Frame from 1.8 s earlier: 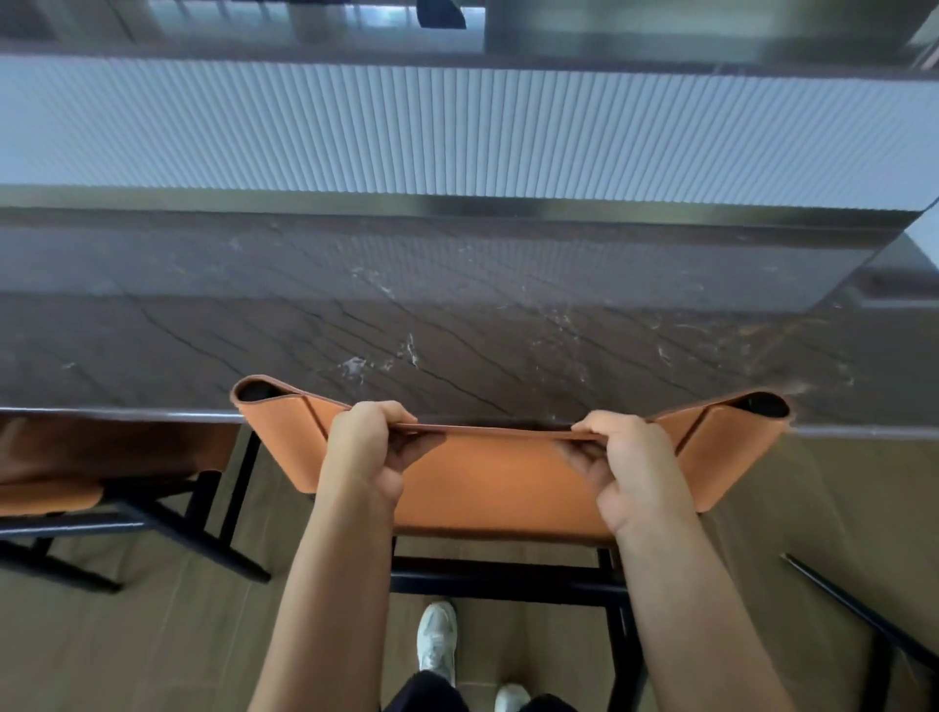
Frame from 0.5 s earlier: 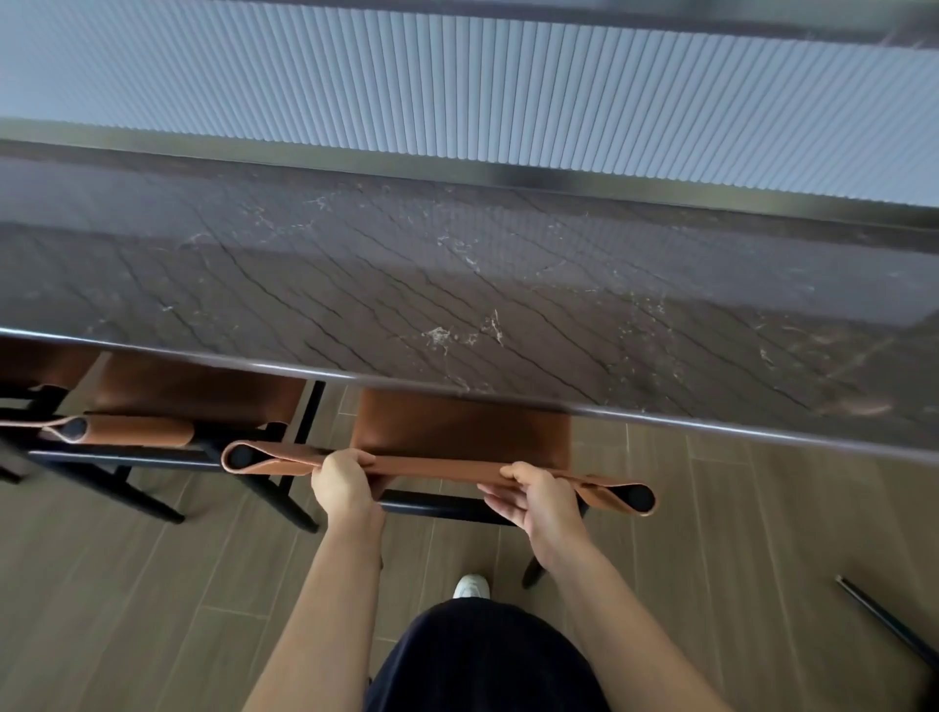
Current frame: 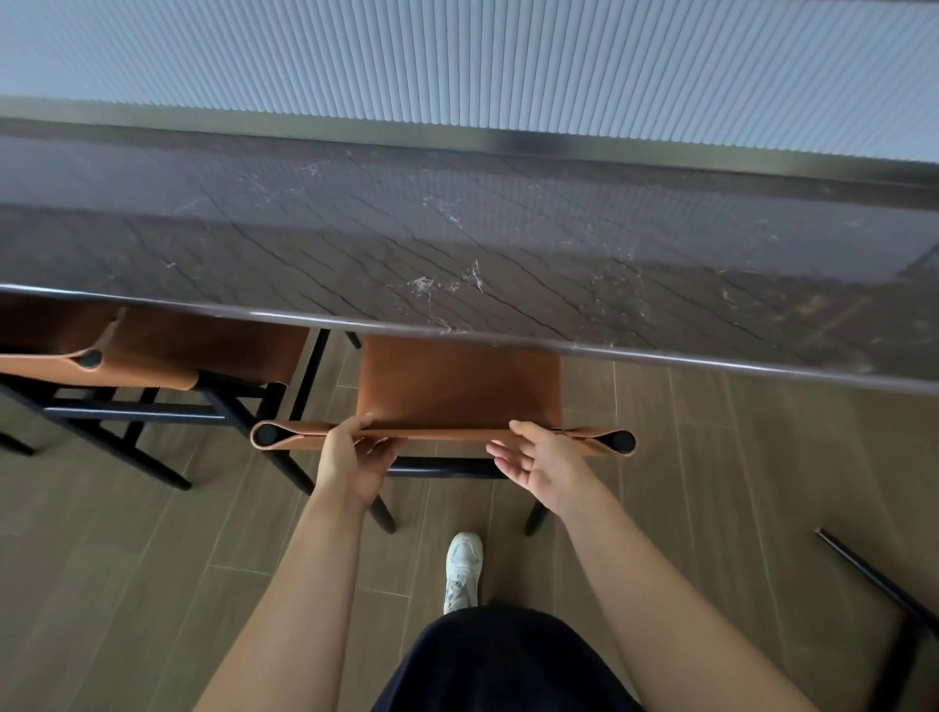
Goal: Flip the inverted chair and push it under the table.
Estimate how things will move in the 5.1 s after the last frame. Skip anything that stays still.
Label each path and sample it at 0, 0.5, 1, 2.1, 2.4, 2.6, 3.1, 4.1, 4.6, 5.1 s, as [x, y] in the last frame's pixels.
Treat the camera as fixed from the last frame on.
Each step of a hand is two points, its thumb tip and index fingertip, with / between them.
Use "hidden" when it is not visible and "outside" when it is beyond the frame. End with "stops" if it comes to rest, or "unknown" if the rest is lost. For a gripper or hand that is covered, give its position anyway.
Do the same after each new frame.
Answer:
orange leather chair with black frame: [455, 418] [484, 398] [484, 398] [484, 398] [484, 398] [484, 398] hidden hidden hidden hidden
left hand: [380, 421]/[374, 421] [372, 449]/[378, 438] [371, 514]/[390, 471] outside outside unknown
right hand: [505, 429]/[504, 430] [527, 456]/[520, 450] [517, 563]/[501, 539] outside unknown

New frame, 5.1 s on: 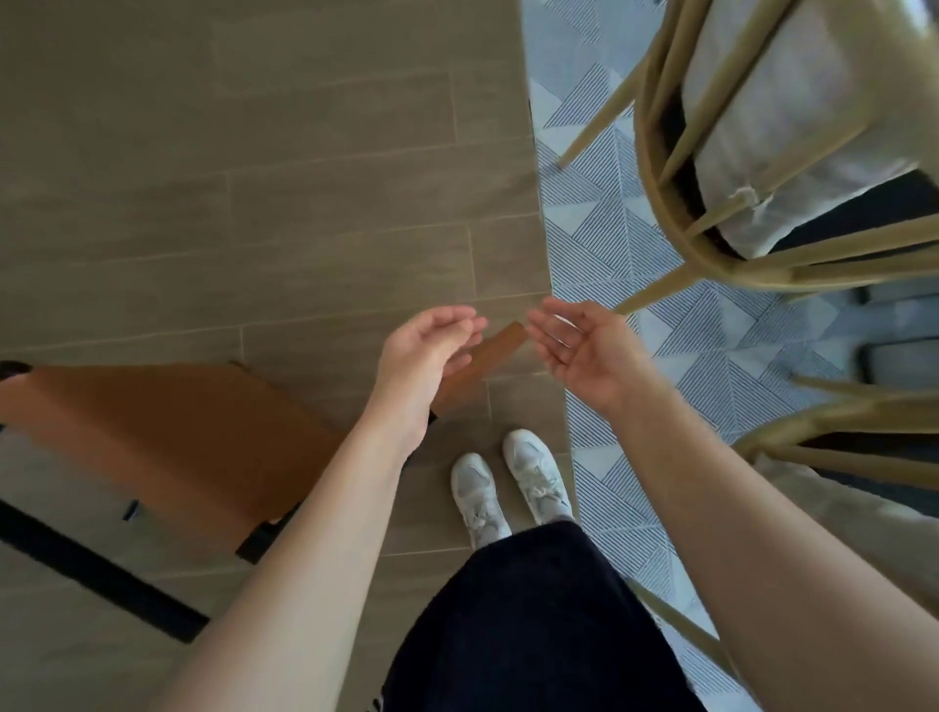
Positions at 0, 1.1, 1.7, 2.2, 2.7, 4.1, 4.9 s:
orange leather chair with black frame: [198, 448] [242, 429] [232, 427] [217, 445] [104, 507] outside outside
left hand: [465, 326]/[475, 314] [538, 336]/[529, 326] [517, 342]/[510, 337] [494, 364]/[491, 349] [398, 408]/[384, 406] unknown
right hand: [562, 309]/[540, 302] [512, 326]/[505, 322] [502, 340]/[508, 330] [491, 347]/[488, 334] [414, 370]/[420, 337] outside outside

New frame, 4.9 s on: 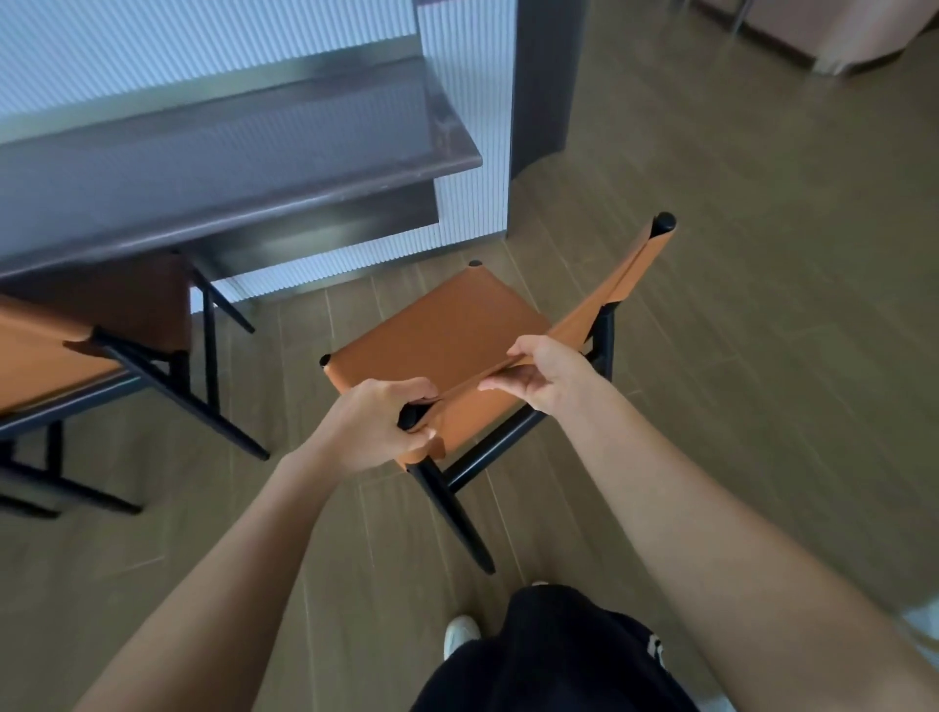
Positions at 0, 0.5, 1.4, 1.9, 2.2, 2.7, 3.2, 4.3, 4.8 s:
orange leather chair with black frame: [462, 367] [418, 394] [399, 422] [432, 411] [432, 411] [428, 396] [390, 328] [357, 205] [314, 161]
left hand: [432, 431]/[436, 402] [337, 468]/[350, 447] [288, 501]/[271, 474] [339, 457]/[358, 467] [374, 453]/[371, 457] [381, 444]/[381, 437] [337, 317]/[334, 309] [282, 154]/[281, 140] [242, 125]/[236, 116]
right hand: [502, 362]/[505, 348] [420, 416]/[428, 397] [420, 452]/[420, 444] [483, 426]/[490, 436] [484, 421]/[486, 431] [473, 400]/[487, 407] [432, 283]/[441, 280] [379, 131]/[388, 140] [333, 105]/[343, 104]

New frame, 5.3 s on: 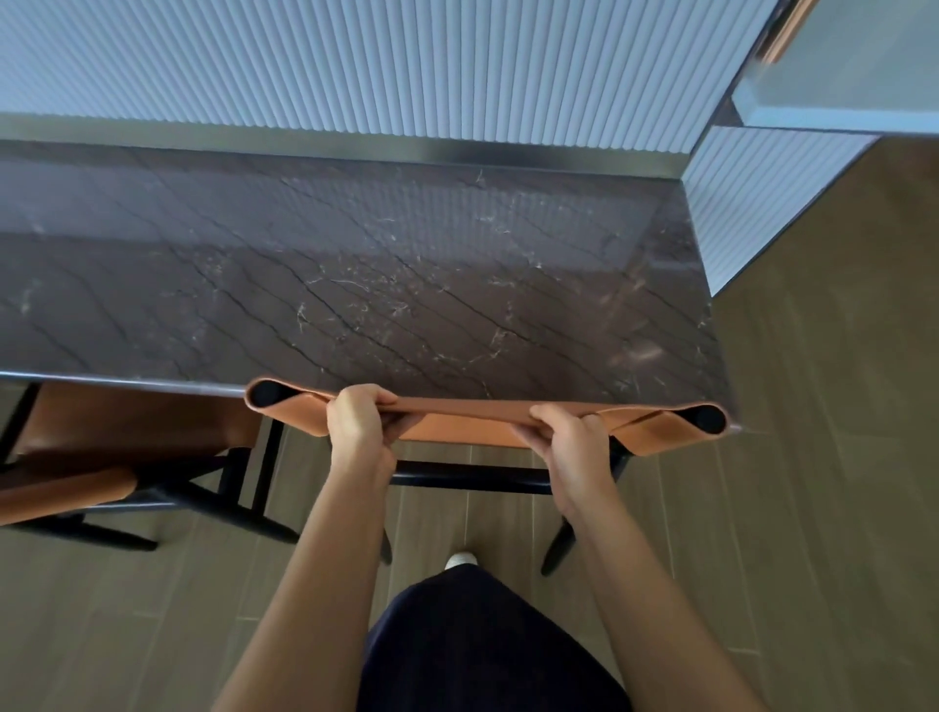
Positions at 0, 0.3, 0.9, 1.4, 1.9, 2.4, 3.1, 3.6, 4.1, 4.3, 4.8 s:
orange leather chair with black frame: [469, 429] [468, 438] [475, 472] [473, 492] [472, 491] [468, 492] [478, 445] [479, 449] [481, 450] [476, 455] [476, 457]
left hand: [389, 403]/[386, 393] [389, 419]/[388, 407] [384, 500]/[388, 484] [376, 565]/[384, 538] [379, 567]/[388, 555] [379, 573]/[386, 560] [394, 496]/[398, 478] [403, 485]/[408, 477] [373, 494]/[376, 473] [362, 499]/[364, 484] [370, 486]/[374, 472]
right hand: [529, 410]/[531, 405] [527, 427]/[538, 417] [521, 499]/[529, 494] [509, 555]/[517, 545] [534, 543]/[531, 557] [531, 578]/[527, 572] [545, 506]/[549, 493] [555, 484]/[553, 492] [605, 496]/[609, 486] [597, 502]/[602, 494] [599, 495]/[605, 484]

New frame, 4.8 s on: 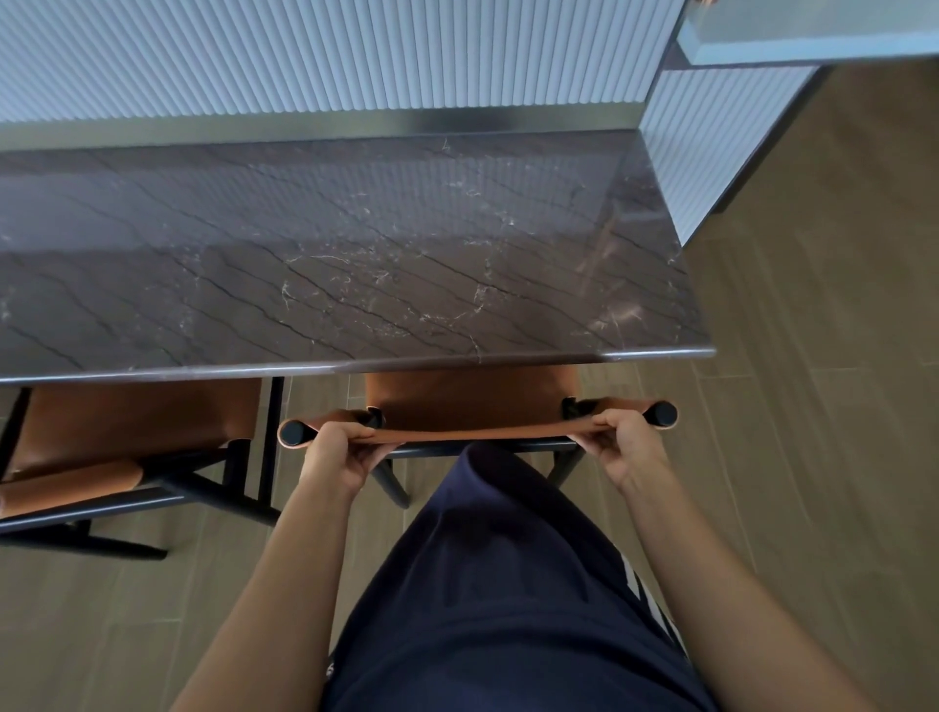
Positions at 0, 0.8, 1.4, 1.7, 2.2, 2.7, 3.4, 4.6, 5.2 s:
orange leather chair with black frame: [125, 455] [125, 455] [125, 455] [125, 455] [125, 455] [125, 455] [133, 444] [192, 442] [206, 425]
orange leather chair with black frame: [472, 418] [478, 397] stops
left hand: [373, 440]/[375, 427] [373, 437]/[385, 437] [306, 637]/[299, 602] outside/[169, 677] outside outside outside outside outside
right hand: [590, 424]/[595, 414] [588, 407]/[582, 421] [536, 518]/[498, 531] [400, 575]/[373, 584] [44, 701]/[68, 674] outside outside [57, 498]/[57, 489] [85, 445]/[95, 436]

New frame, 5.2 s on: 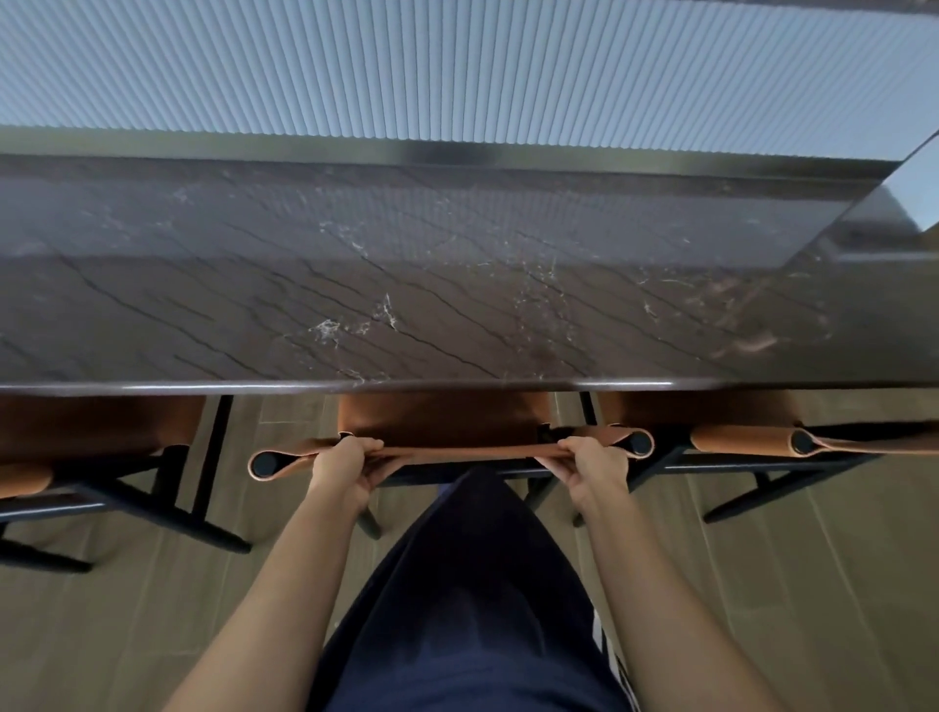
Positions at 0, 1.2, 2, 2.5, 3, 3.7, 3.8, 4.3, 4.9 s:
orange leather chair with black frame: [448, 437] [442, 427] [454, 409] stops
left hand: [384, 449]/[381, 439] [374, 419]/[365, 428] outside/[296, 679] outside outside outside outside outside outside
right hand: [554, 449]/[568, 441] [536, 423]/[547, 435] [526, 587]/[494, 580] outside outside outside outside outside outside

